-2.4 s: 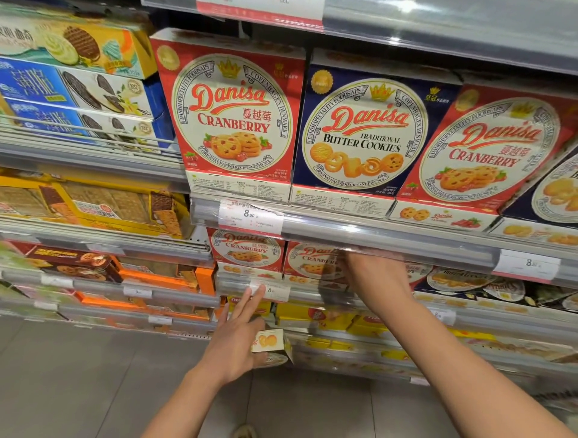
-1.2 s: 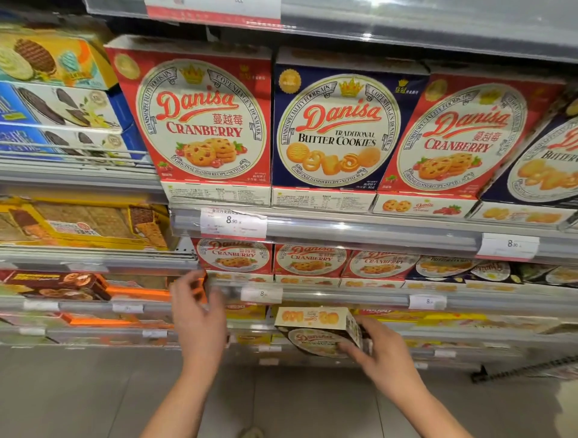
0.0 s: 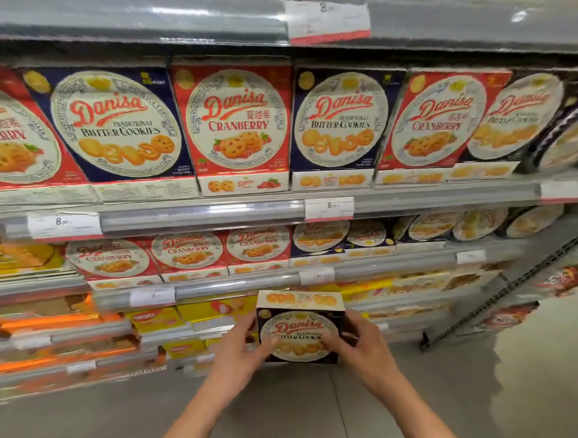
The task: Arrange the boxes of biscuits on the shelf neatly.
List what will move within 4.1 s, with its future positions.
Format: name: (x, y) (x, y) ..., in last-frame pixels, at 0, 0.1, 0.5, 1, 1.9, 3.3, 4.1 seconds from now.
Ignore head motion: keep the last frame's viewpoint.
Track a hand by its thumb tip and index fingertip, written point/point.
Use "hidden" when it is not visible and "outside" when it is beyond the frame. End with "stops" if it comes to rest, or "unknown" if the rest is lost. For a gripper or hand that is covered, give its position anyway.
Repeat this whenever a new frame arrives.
blue Danisa butter cookies box: (300, 329) (322, 327) (370, 335) (378, 297) (389, 238) (384, 230) (386, 231)
left hand: (278, 337)/(272, 312) (302, 338)/(297, 318) (356, 346)/(351, 332) (357, 316)/(354, 288) (319, 339)/(320, 303) (343, 295)/(345, 273) (341, 247)/(333, 210)
right hand: (321, 333)/(324, 311) (347, 330)/(350, 307) (392, 339)/(393, 303) (408, 311)/(401, 277) (417, 251)/(413, 226) (418, 239)/(412, 225) (479, 113)/(494, 67)

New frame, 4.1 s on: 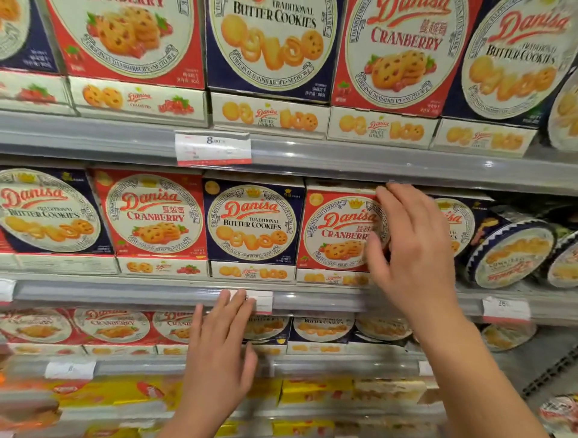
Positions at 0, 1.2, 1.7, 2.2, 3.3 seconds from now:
red Danisa cranberry cookies box: (345, 230) (356, 252) (257, 351) (86, 361) (59, 356)
blue Danisa butter cookies box: (47, 211) (47, 211) (47, 211) (47, 211) outside
left hand: (250, 346)/(252, 302) (253, 354)/(257, 306) (238, 370)/(206, 299) (73, 381)/(71, 342) (33, 361)/(31, 335)
right hand: (375, 231)/(386, 192) (377, 251)/(381, 213) (265, 353)/(258, 313) (86, 323)/(95, 295) (41, 217)/(45, 186)

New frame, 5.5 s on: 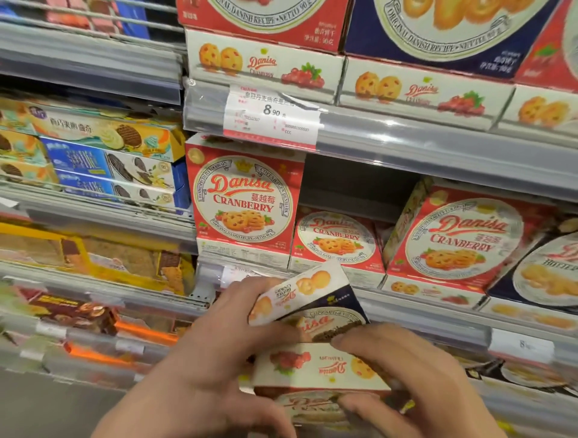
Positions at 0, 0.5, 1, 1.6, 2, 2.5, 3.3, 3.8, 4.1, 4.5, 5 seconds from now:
red Danisa cranberry cookies box: hidden (420, 316) (372, 236) (350, 228) (346, 223) (345, 218) (347, 223) stops
blue Danisa butter cookies box: hidden (259, 346) (273, 360) (261, 353) (265, 353) (255, 363) (329, 399) (555, 425) outside outside outside

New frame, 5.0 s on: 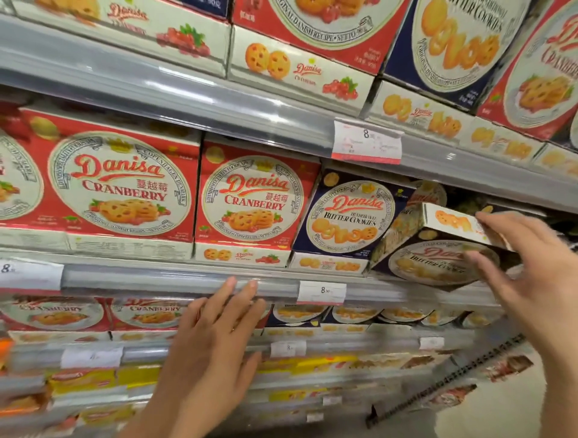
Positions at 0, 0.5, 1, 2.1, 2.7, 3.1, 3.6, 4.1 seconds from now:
blue Danisa butter cookies box: (438, 251) (430, 242) (424, 235) (417, 229) stops
red Danisa cranberry cookies box: (542, 72) (542, 72) (542, 72) (542, 72) (542, 72) (542, 72) (560, 61) outside
left hand: (257, 357)/(262, 308) (335, 347)/(312, 302) (329, 355)/(322, 293) (329, 327)/(313, 302) (391, 206)/(398, 161) (391, 192)/(390, 141) (378, 195)/(383, 148) (381, 195)/(385, 150)
right hand: (469, 260)/(480, 217) (448, 255)/(465, 206) (433, 249)/(454, 195) (425, 238)/(445, 191) (516, 215)/(501, 208) outside (576, 54)/outside outside

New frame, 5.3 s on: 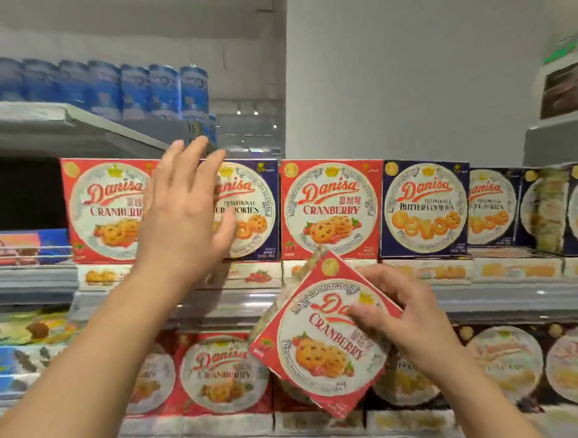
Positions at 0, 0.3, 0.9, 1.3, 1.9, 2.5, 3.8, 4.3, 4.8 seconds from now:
red Danisa cranberry cookies box: (325, 332) (331, 338) (335, 345) (335, 346) (336, 293) (222, 204) (225, 211) stops
blue Danisa butter cookies box: (230, 210) (230, 210) (230, 208) (218, 229) (179, 382) (179, 394) (181, 390) (222, 404) (409, 380)
left hand: (224, 205)/(212, 154) (220, 200)/(212, 153) (208, 205)/(199, 153) (195, 251)/(191, 189) (179, 377)/(171, 335) (176, 388)/(169, 350) (176, 386)/(171, 349) (221, 400)/(208, 361) (422, 388)/(391, 339)
right hand: (350, 310)/(352, 281) (356, 308)/(355, 283) (360, 320)/(356, 286) (365, 324)/(358, 287) (366, 271)/(359, 229) (198, 180)/(211, 143) (232, 213)/(225, 172) (236, 396)/(227, 331) (419, 377)/(404, 315)

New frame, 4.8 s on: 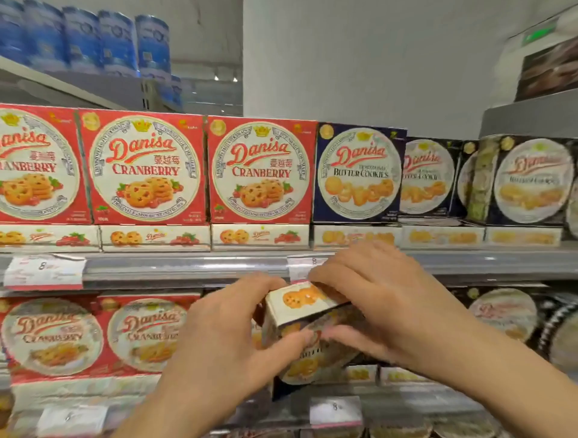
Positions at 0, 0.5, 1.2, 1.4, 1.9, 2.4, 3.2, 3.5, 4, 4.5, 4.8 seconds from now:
blue Danisa butter cookies box: (314, 336) (542, 200) (503, 184) (487, 181) (462, 179) stops
blue Danisa butter cookies box: (531, 181) (531, 181) (531, 181) (531, 181) (531, 181) (531, 181) (546, 184) (559, 180) stops
left hand: (312, 340)/(297, 298) (359, 316)/(345, 277) (354, 313)/(345, 270) (354, 312)/(344, 269) (354, 311)/(342, 269) (354, 311)/(340, 269) (354, 312)/(341, 270) (352, 313)/(343, 270) stops
right hand: (323, 333)/(314, 275) (553, 204)/(546, 146) (494, 171)/(474, 131) (471, 167)/(474, 120) (444, 193)/(449, 122) (459, 167)/(466, 112) (521, 156)/(512, 138) (518, 133)/(509, 118) (382, 155)/(378, 127) (382, 151)/(381, 118) (377, 148)/(381, 117)

